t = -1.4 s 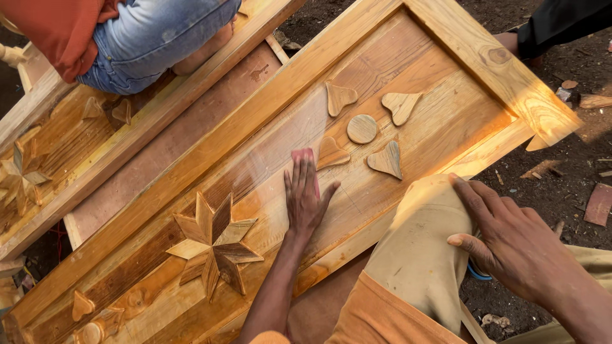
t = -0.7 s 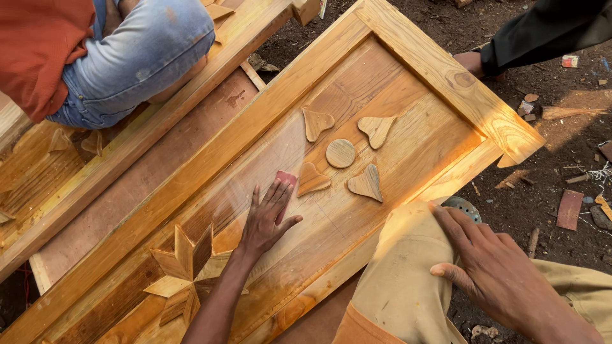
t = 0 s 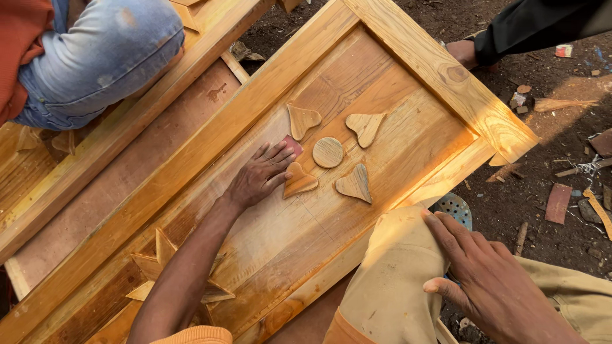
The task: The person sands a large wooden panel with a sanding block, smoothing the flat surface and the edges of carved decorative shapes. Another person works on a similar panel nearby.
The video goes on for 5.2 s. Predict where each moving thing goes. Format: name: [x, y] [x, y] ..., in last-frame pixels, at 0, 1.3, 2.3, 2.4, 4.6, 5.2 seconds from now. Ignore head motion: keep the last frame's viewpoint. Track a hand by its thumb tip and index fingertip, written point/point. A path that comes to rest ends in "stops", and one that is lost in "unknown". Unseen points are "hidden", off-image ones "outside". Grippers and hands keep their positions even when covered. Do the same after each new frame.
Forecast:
small reddish sandpaper pad: [290, 149] [281, 166] [275, 266] [286, 248] [273, 295] [261, 280]
left hand: [287, 179]/[290, 160] [306, 193]/[290, 163] [296, 304]/[281, 264] [304, 291]/[296, 248] [277, 335]/[285, 296] [271, 319]/[277, 281]
right hand: [427, 281]/[438, 214] [433, 274]/[443, 209] [442, 275]/[462, 213] [440, 272]/[461, 210] [480, 265]/[488, 201] [465, 269]/[484, 197]

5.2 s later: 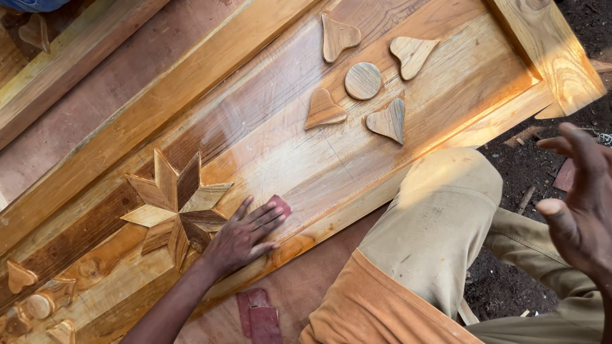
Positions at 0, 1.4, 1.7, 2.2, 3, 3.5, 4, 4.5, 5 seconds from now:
small reddish sandpaper pad: [277, 207] [346, 145] [289, 145] [333, 141] [341, 142] [353, 132] [323, 178] [374, 158] [396, 151]
left hand: [287, 244]/[293, 209] [351, 184]/[345, 150] [319, 176]/[304, 147] [373, 168]/[363, 138] [356, 173]/[356, 142] [385, 179]/[372, 139] [331, 217]/[333, 181] [375, 204]/[379, 170] [387, 198]/[394, 160]
right hand: [532, 206]/[572, 131] [509, 206]/[533, 145] [502, 209]/[519, 151] [496, 205]/[509, 150] [505, 205]/[521, 147] [547, 192]/[575, 133] [561, 195]/[599, 131] [553, 196]/[590, 132] [554, 202]/[590, 135]

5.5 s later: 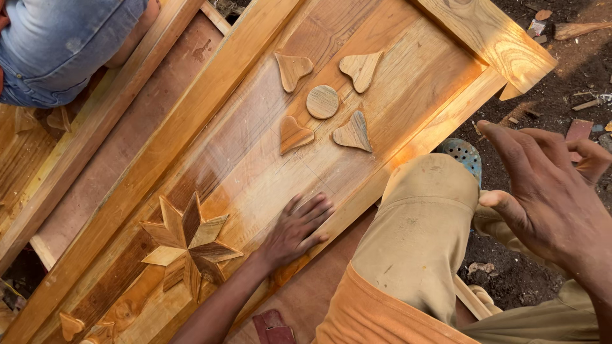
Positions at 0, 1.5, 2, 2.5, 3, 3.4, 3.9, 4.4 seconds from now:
small reddish sandpaper pad: [323, 203] [348, 190] [358, 182] [319, 214] [274, 248] [354, 180] [341, 183] [271, 200]
left hand: [329, 240]/[333, 209] [351, 226]/[352, 198] [365, 224]/[365, 189] [327, 250]/[328, 218] [282, 280]/[286, 250] [353, 223]/[357, 191] [348, 232]/[348, 194] [297, 233]/[282, 203]
right hand: [483, 201]/[495, 135] [479, 200]/[490, 143] [461, 212]/[467, 152] [462, 212]/[468, 152] [477, 206]/[490, 140] [463, 213]/[474, 144] [463, 214]/[483, 141] [471, 215]/[482, 148]

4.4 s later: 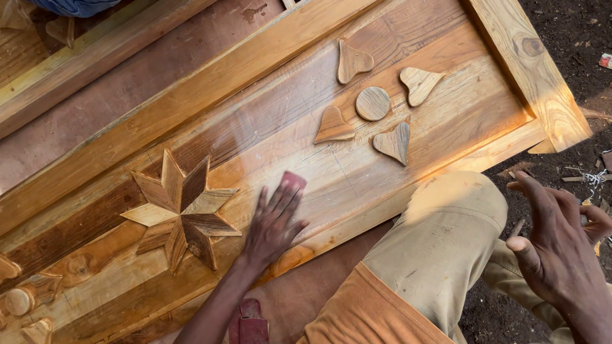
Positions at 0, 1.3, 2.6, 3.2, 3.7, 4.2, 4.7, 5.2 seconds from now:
small reddish sandpaper pad: [293, 183] [249, 135] [244, 126] [259, 102] [259, 96] [297, 74] [318, 57] [301, 74]
left hand: [311, 222]/[303, 189] [300, 164]/[256, 136] [258, 148]/[256, 123] [245, 125]/[263, 108] [260, 126]/[263, 102] [287, 112]/[291, 88] [308, 95]/[311, 76] [301, 105]/[300, 86]
right hand: [510, 238]/[528, 179] [489, 237]/[507, 184] [483, 260]/[505, 213] [481, 248]/[495, 215] [486, 240]/[495, 206] [478, 235]/[496, 182] [441, 220]/[439, 184] [446, 219]/[444, 184]

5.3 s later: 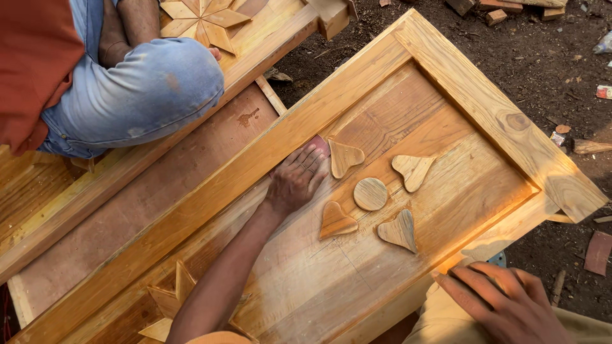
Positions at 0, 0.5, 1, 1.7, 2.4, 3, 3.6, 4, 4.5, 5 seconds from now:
small reddish sandpaper pad: [317, 147] [255, 204] [242, 225] [231, 224] [226, 231] [253, 209] [276, 185] [281, 183] [244, 217] [307, 195]
left hand: [319, 181]/[315, 164] [263, 223]/[261, 208] [247, 241]/[249, 228] [235, 244]/[237, 229] [230, 252]/[232, 236] [255, 231]/[259, 214] [282, 209]/[283, 188] [290, 210]/[288, 185] [254, 240]/[252, 216] [325, 225]/[320, 196]
right hand: [460, 326]/[452, 280] [446, 343]/[439, 288] outside/[450, 285] outside/[452, 282] outside/[457, 283] outside/[467, 282] outside/[459, 284] [466, 333]/[453, 285] [464, 331]/[451, 288] outside/[466, 287]

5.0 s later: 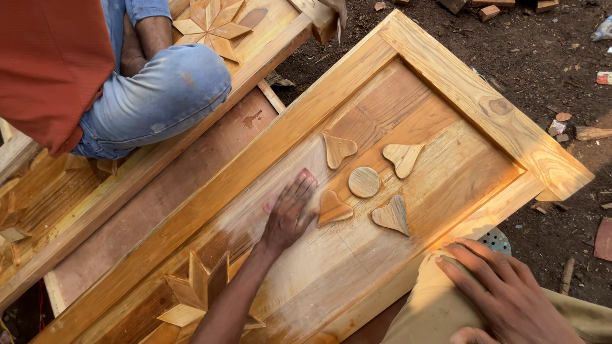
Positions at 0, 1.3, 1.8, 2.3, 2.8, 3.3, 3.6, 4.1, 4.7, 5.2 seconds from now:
small reddish sandpaper pad: [302, 183] [313, 218] [309, 231] [306, 227] [294, 201] [244, 197] [283, 284] [297, 288] [303, 246] [311, 162]
left hand: [320, 212]/[314, 185] [334, 232]/[318, 208] [329, 243]/[313, 219] [317, 241]/[311, 220] [317, 227]/[298, 199] [292, 214]/[249, 198] [328, 298]/[283, 273] [334, 327]/[300, 282] [337, 281]/[308, 244] [333, 193]/[316, 165]
right hand: [453, 331]/[449, 259] [444, 334]/[442, 261] [440, 334]/[439, 263] [441, 336]/[440, 264] [454, 337]/[445, 263] [458, 335]/[440, 258] [460, 337]/[444, 261] [456, 333]/[442, 257] [460, 334]/[447, 260] [463, 340]/[448, 265]

